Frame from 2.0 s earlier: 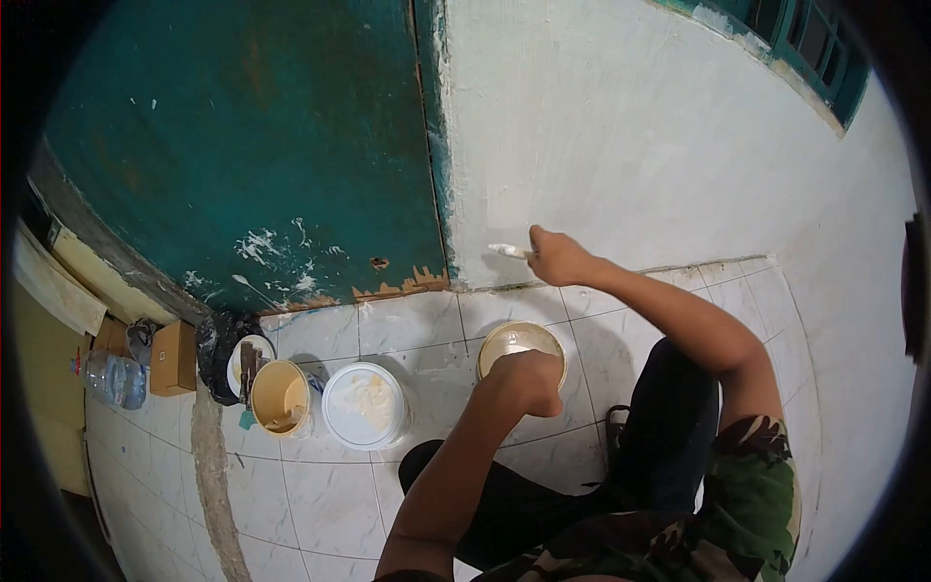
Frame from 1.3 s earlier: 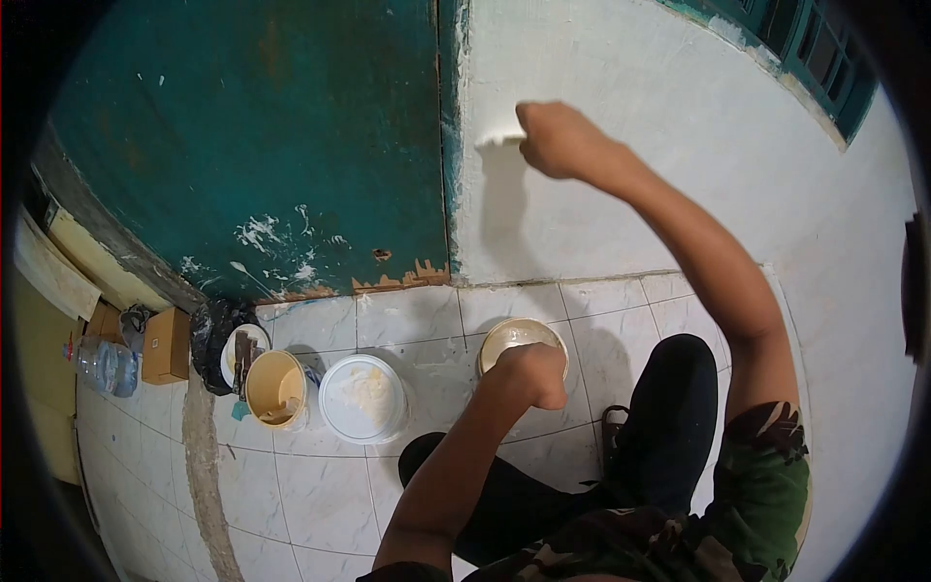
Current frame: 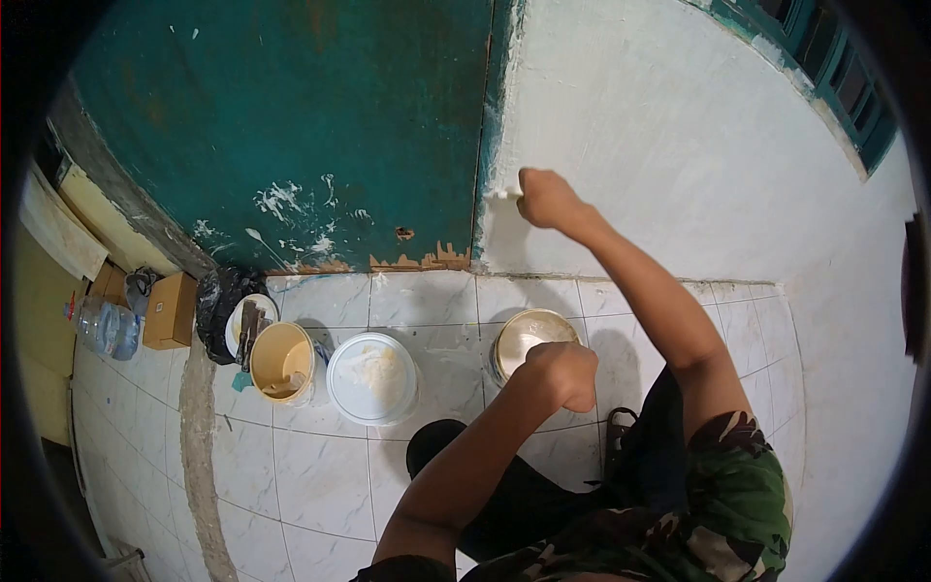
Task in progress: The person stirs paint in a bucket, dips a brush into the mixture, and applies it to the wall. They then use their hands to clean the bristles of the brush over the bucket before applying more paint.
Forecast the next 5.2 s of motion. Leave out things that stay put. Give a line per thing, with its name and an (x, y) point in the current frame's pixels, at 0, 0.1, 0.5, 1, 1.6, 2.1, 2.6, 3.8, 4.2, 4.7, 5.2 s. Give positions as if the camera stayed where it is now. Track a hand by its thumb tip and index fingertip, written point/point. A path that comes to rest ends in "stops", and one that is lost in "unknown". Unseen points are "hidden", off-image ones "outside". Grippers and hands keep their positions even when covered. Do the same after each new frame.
wide paintbrush coated in white paint: (505, 194) (509, 170) (511, 175) (502, 234) (546, 120) (528, 251) (553, 181) (602, 111) (699, 8) (595, 221) (615, 153)
right hand: (525, 200)/(530, 192) (530, 173)/(536, 166) (531, 181)/(540, 173) (517, 236)/(522, 234) (571, 131)/(581, 126) (540, 257)/(544, 250) (577, 182)/(580, 176) (637, 119)/(644, 112) (740, 23)/(742, 28) (617, 221)/(624, 215) (645, 153)/(644, 147)

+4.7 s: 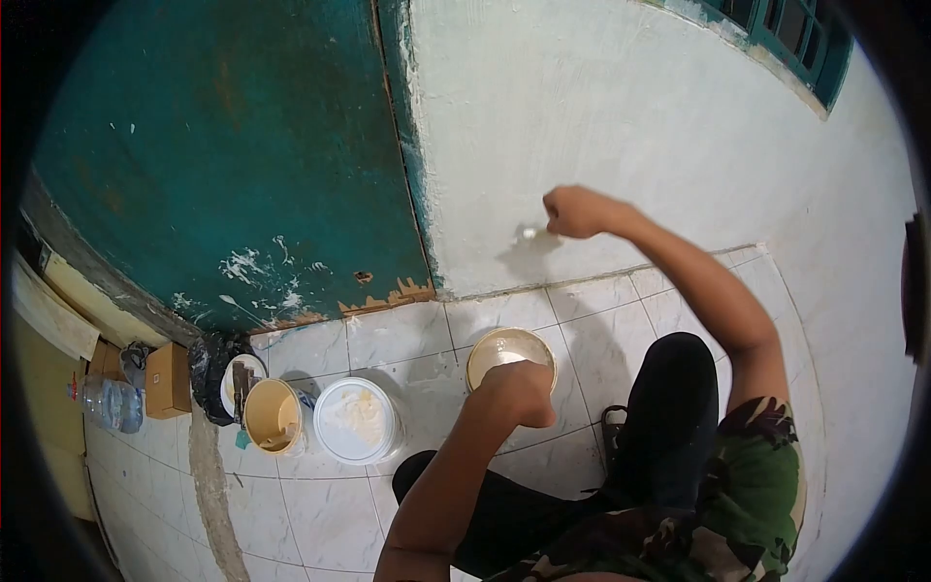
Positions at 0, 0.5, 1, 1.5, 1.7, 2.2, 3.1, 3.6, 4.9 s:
wide paintbrush coated in white paint: (532, 233) (536, 160) (571, 45) (546, 231) (539, 202) (570, 54) (521, 250) (548, 114) (564, 1)
right hand: (554, 228)/(561, 221) (567, 153)/(567, 147) (605, 32)/(619, 30) (580, 229)/(576, 222) (573, 205)/(564, 197) (615, 29)/(608, 28) (544, 252)/(540, 252) (590, 100)/(589, 98) outside

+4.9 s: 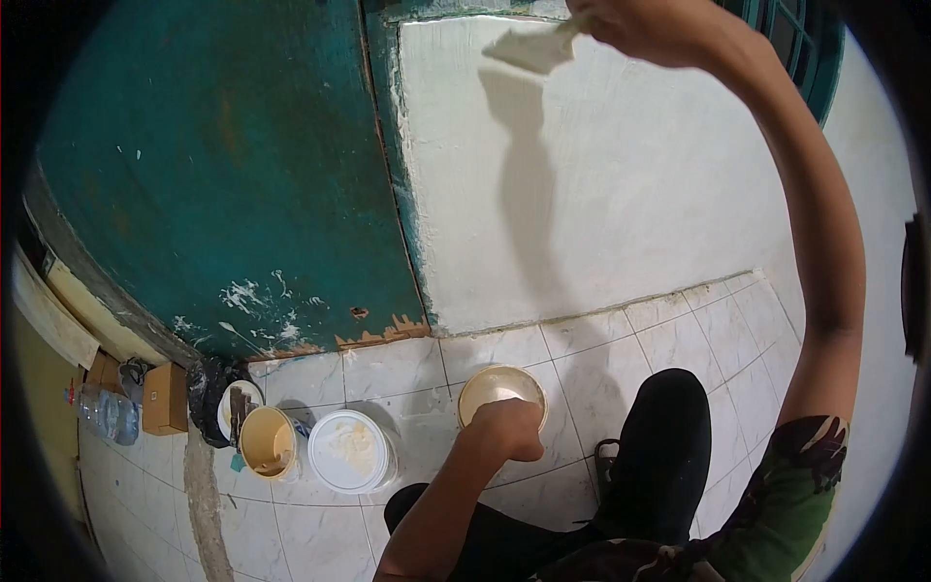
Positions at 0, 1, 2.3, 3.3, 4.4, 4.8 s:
wide paintbrush coated in white paint: (541, 48) (621, 53) (563, 104) (602, 109) (578, 185) (622, 40)
left hand: (520, 445)/(516, 439) (542, 442)/(529, 433) (525, 440)/(520, 435) stops
right hand: (599, 37)/(603, 35) (656, 54)/(645, 39) (605, 84)/(603, 76) (626, 156)/(624, 165) (593, 180)/(597, 174) (654, 62)/(657, 76)

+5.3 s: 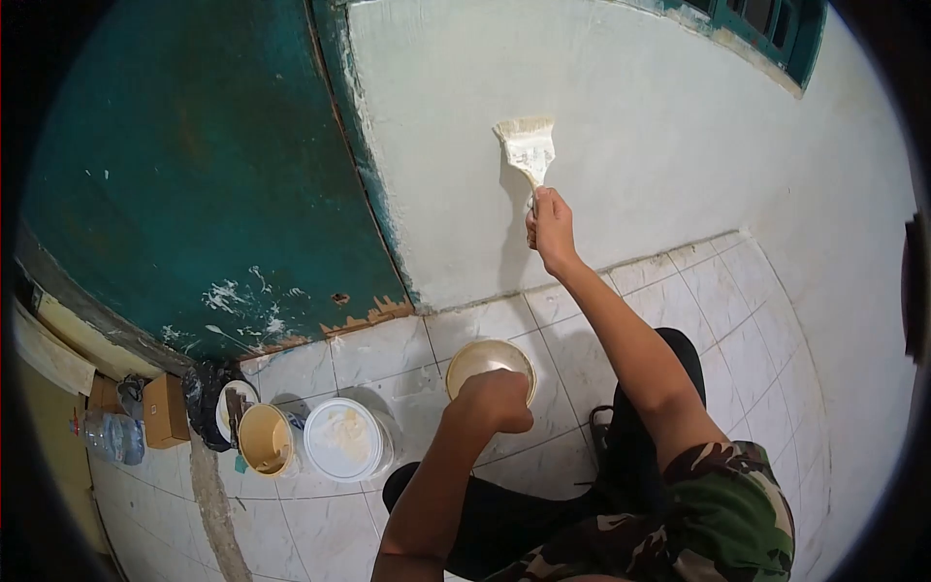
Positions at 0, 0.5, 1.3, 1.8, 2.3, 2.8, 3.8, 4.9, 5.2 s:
wide paintbrush coated in white paint: (531, 154) (527, 265) (556, 184) (536, 237) (533, 300) (537, 212) (520, 300) (603, 79) (579, 208)
right hand: (540, 191)/(535, 211) (539, 283)/(539, 298) (571, 200)/(574, 218) (544, 260)/(539, 279) (537, 308)/(537, 322) (548, 227)/(546, 248) (526, 308)/(524, 325) (615, 114)/(609, 141) (591, 232)/(584, 253)

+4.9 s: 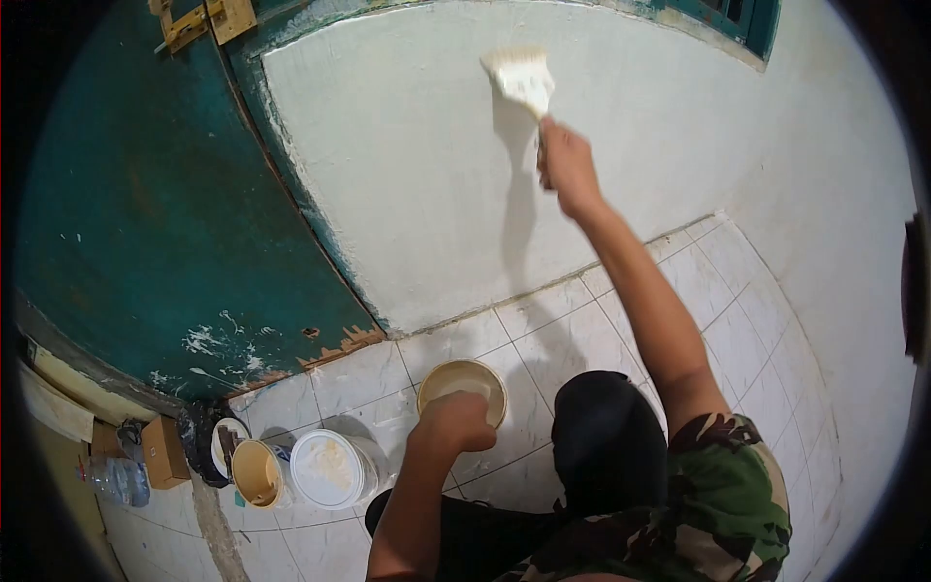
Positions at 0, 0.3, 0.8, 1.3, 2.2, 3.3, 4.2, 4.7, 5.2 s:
wide paintbrush coated in white paint: (528, 84) (530, 220) (527, 183) (529, 211) (531, 246) (541, 163) (485, 185) (448, 398) (445, 403)
left hand: (485, 431)/(478, 423) (477, 435)/(469, 427) (477, 435)/(473, 423) (472, 433)/(467, 423) (476, 428)/(470, 416) (478, 432)/(470, 418) (508, 468)/(504, 451) (522, 490)/(524, 463) (514, 481)/(518, 459)
right hand: (545, 120)/(542, 149) (544, 243)/(539, 265) (545, 195)/(549, 194) (591, 35)/(586, 55) (541, 255)/(542, 268) (558, 195)/(559, 219) (527, 195)/(544, 219) (478, 399)/(479, 395) (468, 404)/(468, 399)

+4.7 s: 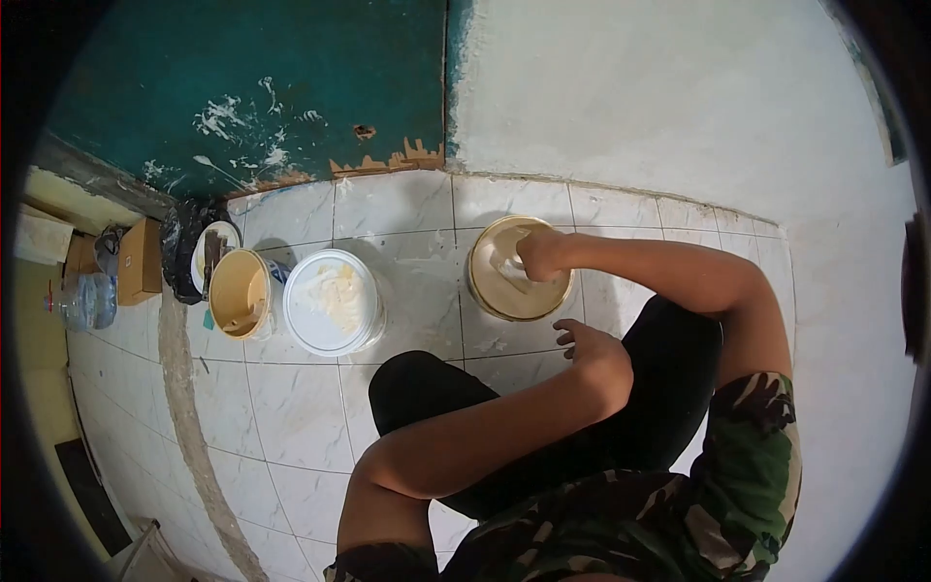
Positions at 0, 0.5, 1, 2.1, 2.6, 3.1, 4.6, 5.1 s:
wide paintbrush coated in white paint: (511, 259) (500, 264) (501, 260) (738, 127) (826, 48) hidden (810, 45) (663, 161)
left hand: (581, 403)/(585, 370) (576, 389)/(581, 363) (577, 387)/(581, 363) (601, 374)/(597, 361) (601, 364)/(589, 353) (592, 361)/(586, 350) (600, 356)/(589, 350) (594, 353)/(584, 347)
right hand: (546, 274)/(546, 270) (529, 275)/(526, 269) (529, 271)/(531, 266) (759, 180)/(762, 179) (827, 87)/(829, 97) (848, 82)/(851, 96) (813, 82)/(813, 98) (664, 184)/(668, 194)

